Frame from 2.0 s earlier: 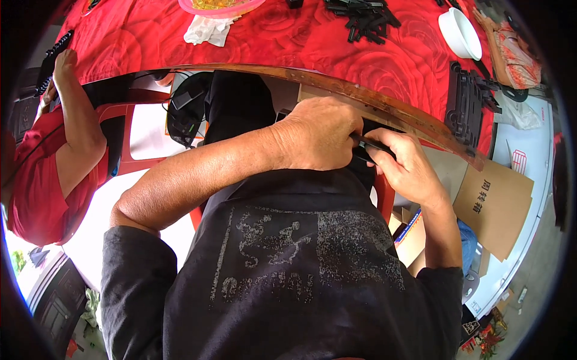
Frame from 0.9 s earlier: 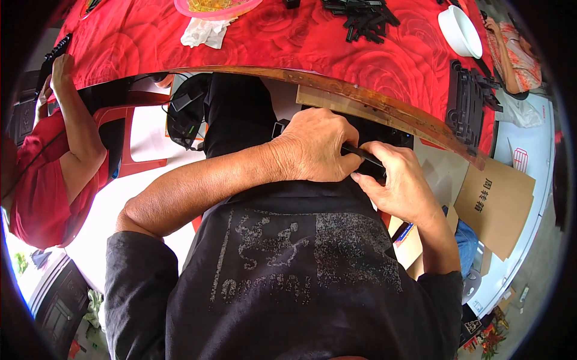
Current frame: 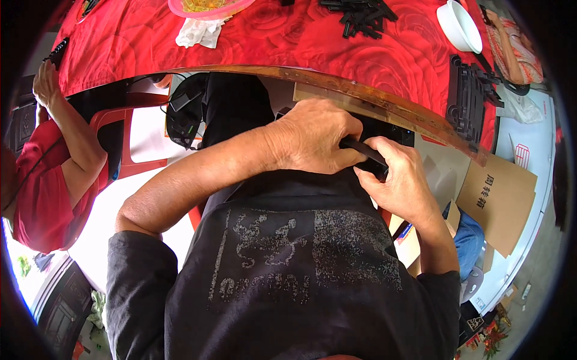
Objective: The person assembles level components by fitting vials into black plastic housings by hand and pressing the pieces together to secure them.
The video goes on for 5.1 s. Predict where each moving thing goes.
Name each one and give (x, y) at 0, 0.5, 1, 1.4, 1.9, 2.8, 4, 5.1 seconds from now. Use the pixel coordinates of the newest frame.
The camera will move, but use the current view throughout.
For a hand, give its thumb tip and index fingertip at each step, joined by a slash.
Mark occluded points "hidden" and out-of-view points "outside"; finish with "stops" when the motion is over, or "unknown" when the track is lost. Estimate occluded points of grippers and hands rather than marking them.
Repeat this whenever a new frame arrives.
black plastic level housing: (350, 143) (342, 135) (361, 138) (364, 141) (355, 133) (345, 130) (354, 131) (367, 127)
left hand: (351, 155)/(344, 140) (329, 132)/(331, 125) (352, 142)/(340, 132) (355, 143)/(346, 136) (346, 133)/(333, 122) (331, 124)/(331, 120) (336, 121)/(345, 115) (349, 118)/(357, 110)
right hand: (362, 171)/(368, 148) (366, 173)/(371, 153) (369, 154)/(367, 145) (369, 150)/(368, 145) (369, 145)/(370, 142) (374, 144)/(372, 145) (368, 142)/(370, 146) (367, 133)/(362, 137)

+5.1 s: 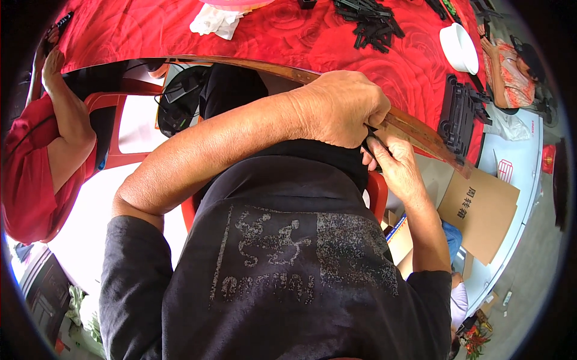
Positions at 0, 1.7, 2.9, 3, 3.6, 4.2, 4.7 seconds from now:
left hand: (355, 124)/(365, 117) (344, 132)/(342, 125) (357, 142)/(349, 135) (358, 142)/(351, 134) (362, 138)/(354, 135) (354, 136)/(347, 134) (359, 126)/(371, 115)
right hand: (368, 139)/(361, 143) (359, 141)/(356, 148) (380, 148)/(378, 140) (380, 148)/(378, 139) (381, 145)/(377, 142) (370, 142)/(365, 139) (378, 132)/(372, 137)

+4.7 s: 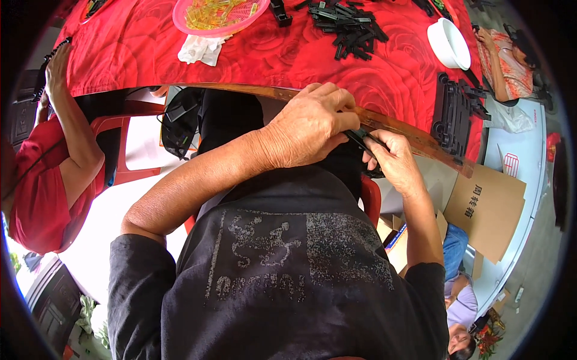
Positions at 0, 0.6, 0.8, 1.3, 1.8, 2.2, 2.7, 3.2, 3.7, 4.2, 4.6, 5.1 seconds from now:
black plastic level housing: (353, 135) (357, 135) (361, 142) (359, 136) (358, 126) (363, 124) (370, 94) (368, 96) (368, 95) (368, 91) (373, 77) (356, 72)
left hand: (341, 138)/(352, 125) (343, 150)/(353, 145) (344, 151)/(349, 146) (343, 141)/(356, 130) (342, 133)/(357, 110) (345, 133)/(363, 109) (351, 102)/(357, 79) (358, 113)/(354, 84) (360, 107)/(354, 77) (360, 103)/(353, 77) (367, 100)/(354, 46) (353, 84)/(342, 87)
right hand: (365, 140)/(360, 145) (367, 150)/(363, 151) (369, 152)/(367, 154) (376, 147)/(373, 153) (380, 144)/(375, 148) (379, 141)/(376, 145) (381, 125)/(378, 129) (387, 117)/(369, 110) (383, 113)/(366, 103) (383, 110)/(361, 104) (389, 110)/(371, 100) (358, 107)/(340, 99)

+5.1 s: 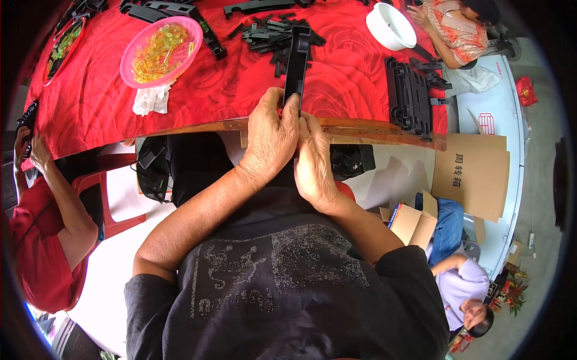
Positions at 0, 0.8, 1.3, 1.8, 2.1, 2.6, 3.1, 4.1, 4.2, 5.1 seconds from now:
black plastic level housing: (295, 85) (304, 90) (318, 103) (347, 105) (413, 91) (405, 93) (399, 91) stops
left hand: (294, 98)/(287, 103) (307, 96)/(295, 108) (314, 122)/(309, 119) (323, 140)/(316, 121) (312, 144)/(309, 131) (306, 151)/(306, 142) (310, 153)/(310, 145) (305, 156)/(304, 153) (302, 156)/(301, 154) (288, 154)/(287, 151)
right hand: (303, 119)/(286, 116) (311, 132)/(292, 128) (324, 132)/(304, 128) (347, 125)/(346, 117) (407, 106)/(417, 104) (401, 107)/(411, 100) (400, 105)/(415, 101) (337, 64)/(342, 52) (324, 50)/(327, 39) (280, 3)/outside

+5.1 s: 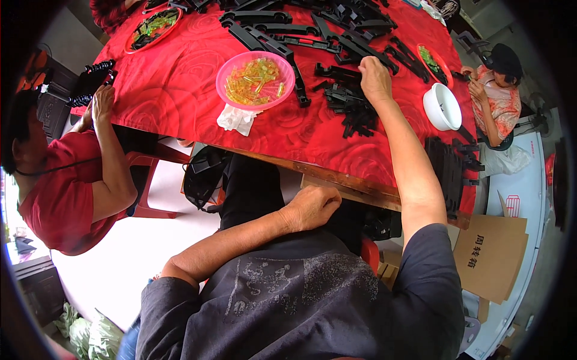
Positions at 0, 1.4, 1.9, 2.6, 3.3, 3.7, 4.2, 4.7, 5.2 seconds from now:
black plastic level housing: (341, 73) (386, 156) (374, 156) (375, 158) (352, 166) (341, 175) (340, 177) (341, 170) (345, 172)
small yellow-green vial: hidden hidden hidden hidden (342, 141) (343, 162) (343, 163) (342, 163) hidden
left hand: (335, 205)/(335, 201) (344, 133)/(338, 127) (329, 127)/(325, 124) (277, 90)/(269, 86) (336, 131)/(343, 128) (343, 153)/(354, 147) (340, 160)/(348, 153) (338, 168)/(338, 146) (337, 178)/(346, 157)
right hand: (358, 68)/(360, 65) (392, 158)/(380, 149) (383, 156)/(370, 151) (386, 158)/(374, 150) (347, 163)/(351, 146) (338, 172)/(344, 151) (337, 179)/(342, 155) (338, 174)/(339, 157) (342, 169)/(338, 160)

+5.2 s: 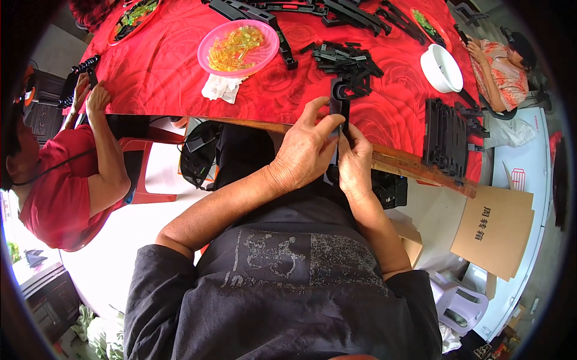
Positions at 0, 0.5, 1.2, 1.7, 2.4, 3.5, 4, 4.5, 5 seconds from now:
black plastic level housing: (339, 131) (331, 143) (327, 146) (326, 145) (326, 142) (334, 143) (329, 144) (328, 148) (326, 152)
left hand: (332, 139)/(340, 116) (327, 146)/(332, 134) (322, 148)/(326, 139) (318, 141)/(322, 122) (330, 145)/(315, 128) (328, 149)/(324, 139) (325, 150)/(321, 142) (325, 155)/(324, 143) (318, 163)/(320, 147)
right hand: (337, 131)/(332, 122) (332, 144)/(327, 136) (327, 148)/(324, 138) (328, 152)/(328, 138) (331, 152)/(326, 141) (349, 143)/(339, 139) (345, 142)/(336, 143) stops

